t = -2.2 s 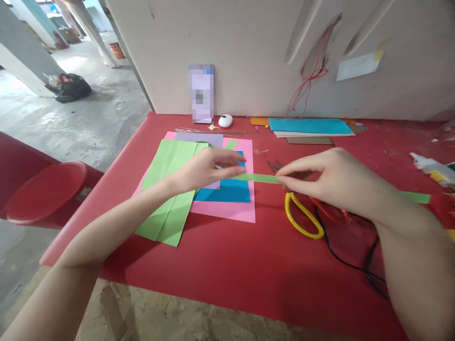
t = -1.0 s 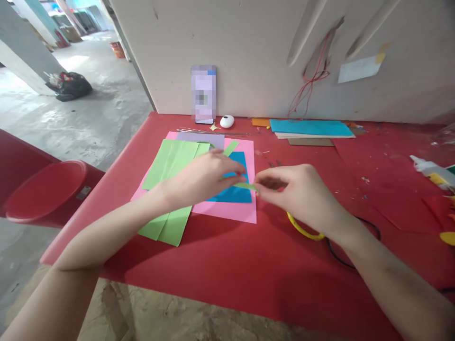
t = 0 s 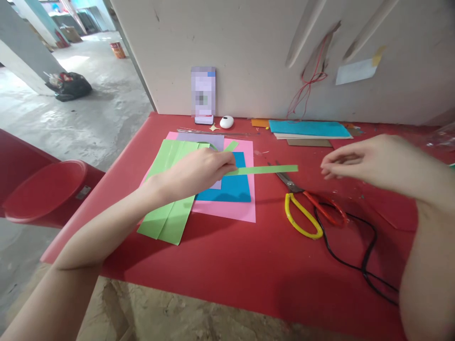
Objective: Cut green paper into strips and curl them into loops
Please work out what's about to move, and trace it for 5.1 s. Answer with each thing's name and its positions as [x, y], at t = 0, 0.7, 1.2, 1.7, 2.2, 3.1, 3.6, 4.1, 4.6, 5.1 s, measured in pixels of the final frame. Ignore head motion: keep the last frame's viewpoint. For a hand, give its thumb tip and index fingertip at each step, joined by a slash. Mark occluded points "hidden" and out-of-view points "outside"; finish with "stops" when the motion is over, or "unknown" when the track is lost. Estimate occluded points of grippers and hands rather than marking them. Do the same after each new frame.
long green paper strip: [240, 171] [245, 198] [246, 192] [254, 186] [235, 171] [246, 186] [260, 176] [300, 145] [213, 146] [214, 140]
left hand: [231, 168]/[225, 178] [250, 186]/[241, 189] [253, 192]/[242, 194] [238, 181]/[231, 195] [225, 168]/[223, 181] [228, 180]/[232, 190] [220, 167]/[220, 174] [206, 149]/[204, 156] [250, 169]/[251, 171] [239, 147]/[236, 166]

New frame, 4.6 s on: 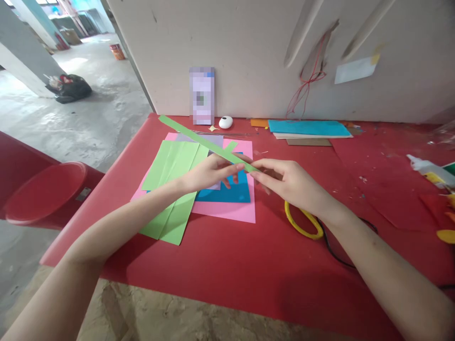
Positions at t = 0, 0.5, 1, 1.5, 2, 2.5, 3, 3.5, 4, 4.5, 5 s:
long green paper strip: [212, 147] [213, 140] [212, 138] [208, 134] [199, 130] [196, 127] [193, 123] [205, 128] [204, 129] [196, 122] [204, 127]
scissors with yellow and red handles: [301, 215] [301, 215] [301, 215] [306, 199] hidden hidden hidden hidden hidden hidden hidden
left hand: [249, 169]/[250, 172] [238, 147]/[235, 166] [230, 138]/[226, 157] [223, 133]/[229, 141] [220, 123]/[222, 139] [209, 118]/[214, 131] [204, 117]/[212, 129] [214, 124]/[221, 139] [210, 122]/[219, 133] [206, 118]/[216, 131] [213, 123]/[220, 138]
right hand: [249, 172]/[244, 176] [253, 171]/[256, 190] [301, 210]/[299, 191] [309, 212]/[308, 187] [292, 175]/[292, 181] [287, 212]/[269, 185] [273, 212]/[254, 213] [280, 211]/[262, 213] [278, 213]/[253, 208] [277, 211]/[262, 216] [277, 209]/[254, 207]

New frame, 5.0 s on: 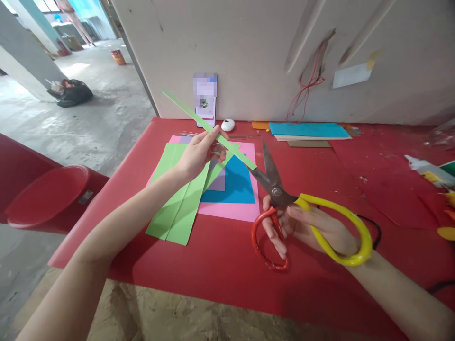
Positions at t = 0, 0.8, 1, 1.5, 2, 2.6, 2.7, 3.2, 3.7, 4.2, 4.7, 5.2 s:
long green paper strip: [210, 130] [212, 137] [209, 133] [204, 129] [201, 128] [204, 128] [204, 128] [211, 117] [217, 114] [205, 123] [208, 134] [208, 134]
scissors with yellow and red handles: [289, 202] [288, 207] [289, 208] [292, 212] [290, 213] [289, 212] [288, 211] [289, 212] [285, 213] stops
left hand: [219, 125]/[226, 140] [256, 171]/[253, 173] [255, 168]/[251, 171] [251, 170]/[247, 170] [248, 171]/[246, 171] [245, 172]/[245, 171] [246, 172]/[244, 171] [246, 162]/[239, 164] [244, 158]/[238, 158] [236, 156]/[238, 150] [240, 154]/[237, 160] [245, 160]/[240, 160]
right hand: [284, 207]/[262, 206] [274, 212]/[266, 226] [274, 213]/[264, 220] [279, 215]/[268, 224] [275, 217]/[270, 227] [273, 215]/[273, 226] [272, 216]/[276, 228] [273, 215]/[274, 226] [268, 223]/[268, 227] [271, 222]/[273, 238] [271, 222]/[270, 230] [269, 221]/[266, 223]

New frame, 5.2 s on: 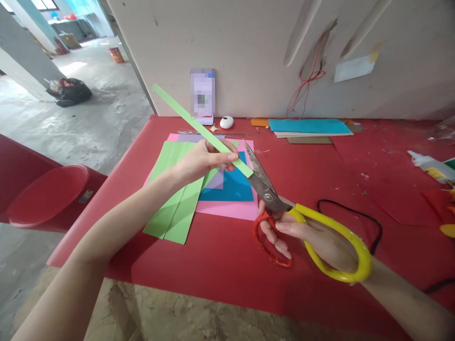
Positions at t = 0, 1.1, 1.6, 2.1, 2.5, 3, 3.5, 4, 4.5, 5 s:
long green paper strip: [203, 132] [209, 128] [207, 127] [207, 126] [211, 120] [223, 115] [228, 108] [222, 95] [235, 107] [225, 103]
scissors with yellow and red handles: [284, 208] [286, 209] [284, 210] [284, 211] [286, 208] [283, 202] [288, 201] [288, 219] [289, 227] [294, 228]
left hand: [242, 157]/[237, 158] [245, 160]/[245, 173] [243, 161]/[242, 174] [243, 161]/[240, 175] [239, 137]/[229, 153] unknown
right hand: [267, 219]/[264, 221] [270, 209]/[271, 222] [268, 211]/[272, 223] [267, 211]/[272, 222] [267, 209]/[271, 220] [266, 202]/[271, 210] [270, 201]/[277, 213] [265, 214]/[261, 219] [263, 223]/[258, 225] [270, 221]/[263, 231]

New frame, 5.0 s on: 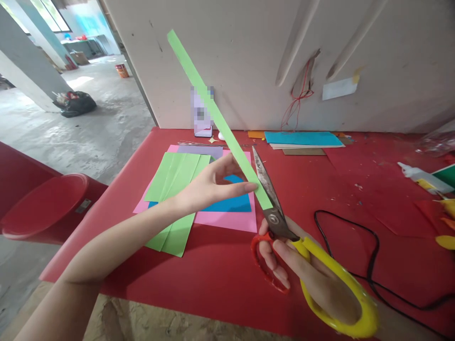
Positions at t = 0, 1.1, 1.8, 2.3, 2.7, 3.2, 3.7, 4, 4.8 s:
long green paper strip: [221, 123] [224, 123] [225, 137] [222, 136] [229, 144] [241, 145] [225, 142] [224, 141] [219, 139]
scissors with yellow and red handles: [289, 240] [289, 247] [292, 245] [292, 248] [288, 248] [296, 247] [291, 247] stops
left hand: [261, 186]/[251, 181] [247, 162]/[247, 170] [252, 180]/[244, 190] [254, 182]/[248, 190] [258, 192]/[250, 199] [248, 167]/[261, 177] [251, 179]/[246, 184] [251, 182]/[245, 188] [251, 184]/[249, 187]
right hand: [265, 233]/[259, 242] [266, 244]/[259, 255] [266, 237]/[257, 246] [269, 239]/[261, 252] [259, 246]/[253, 246] [267, 239]/[270, 259] [266, 238]/[260, 235] [267, 240]/[261, 237] [265, 241]/[264, 240]

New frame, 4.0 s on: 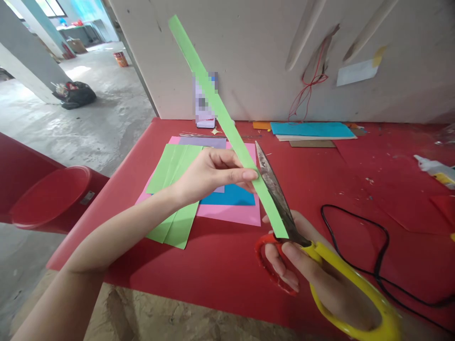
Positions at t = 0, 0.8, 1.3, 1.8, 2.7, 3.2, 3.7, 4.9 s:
long green paper strip: [230, 128] [224, 126] [220, 127] [192, 121] [221, 149] [234, 123] [240, 152] [241, 153]
scissors with yellow and red handles: [299, 244] [299, 244] [282, 237] [271, 224] [280, 217] stops
left hand: [259, 173]/[251, 181] [259, 175]/[256, 179] [232, 128]/[233, 135] [188, 99]/[203, 109] [213, 101]/[242, 107] [266, 164]/[251, 172] [268, 173]/[250, 175] [251, 157]/[260, 162]
right hand: [274, 235]/[266, 231] [272, 236]/[270, 234] [261, 235]/[257, 219] [272, 223]/[264, 216] [233, 185]/[236, 196] [254, 172]/[253, 183] [249, 179]/[245, 189] [239, 204]/[259, 216]

